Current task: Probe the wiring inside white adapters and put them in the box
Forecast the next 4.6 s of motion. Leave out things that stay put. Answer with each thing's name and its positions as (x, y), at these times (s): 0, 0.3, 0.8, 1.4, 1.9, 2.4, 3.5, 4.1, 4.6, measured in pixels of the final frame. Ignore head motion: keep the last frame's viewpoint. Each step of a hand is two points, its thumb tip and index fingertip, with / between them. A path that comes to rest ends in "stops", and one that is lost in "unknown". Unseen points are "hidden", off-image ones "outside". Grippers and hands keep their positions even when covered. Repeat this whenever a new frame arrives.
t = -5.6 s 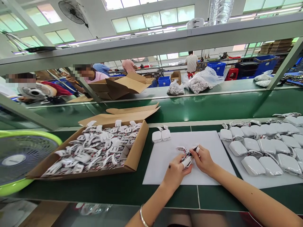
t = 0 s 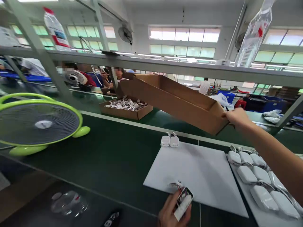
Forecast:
open white adapter with wires: hidden (184, 204) (185, 203) (182, 207) (176, 211) (183, 197) (196, 178) stops
black tweezers: (226, 109) (199, 107) (186, 128) (160, 137) (145, 141) (166, 138) (211, 159) (208, 162) (206, 165)
empty cardboard box: (174, 101) (161, 107) (147, 117) (118, 136) (121, 140) (111, 147) stops
right hand: (221, 115)/(224, 117) (199, 114)/(201, 112) (186, 133)/(185, 135) (162, 144)/(161, 144) (147, 147)/(146, 148) (165, 141)/(165, 148) (207, 158)/(205, 158) (205, 162)/(203, 157) (203, 165)/(200, 159)

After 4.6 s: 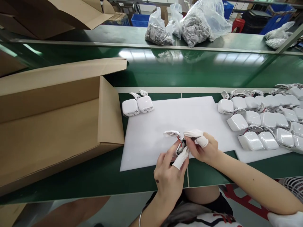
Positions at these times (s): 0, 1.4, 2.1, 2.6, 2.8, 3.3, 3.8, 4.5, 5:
black tweezers: (192, 139) hidden (214, 140) (196, 137) (192, 136) (191, 144) (193, 139) (198, 134) (195, 135)
right hand: (187, 139)/(182, 135) (188, 143)/(183, 143) (207, 137)/(200, 145) (190, 136)/(187, 144) (188, 134)/(187, 141) (188, 143)/(184, 145) (191, 137)/(187, 140) (194, 133)/(191, 140) (193, 135)/(189, 140)

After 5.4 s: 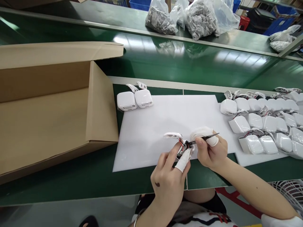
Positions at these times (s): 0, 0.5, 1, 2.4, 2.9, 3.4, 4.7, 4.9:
open white adapter with wires: (185, 151) (183, 152) (183, 151) hidden (182, 141) (183, 153) (185, 157) (186, 156)
black tweezers: (203, 139) (194, 141) (204, 135) hidden (211, 122) (209, 138) (200, 138) (201, 139)
left hand: (184, 157)/(187, 150) (184, 155)/(187, 148) (184, 154)/(179, 144) unknown
right hand: (200, 137)/(195, 142) (192, 139)/(188, 144) (200, 129)/(200, 140) unknown

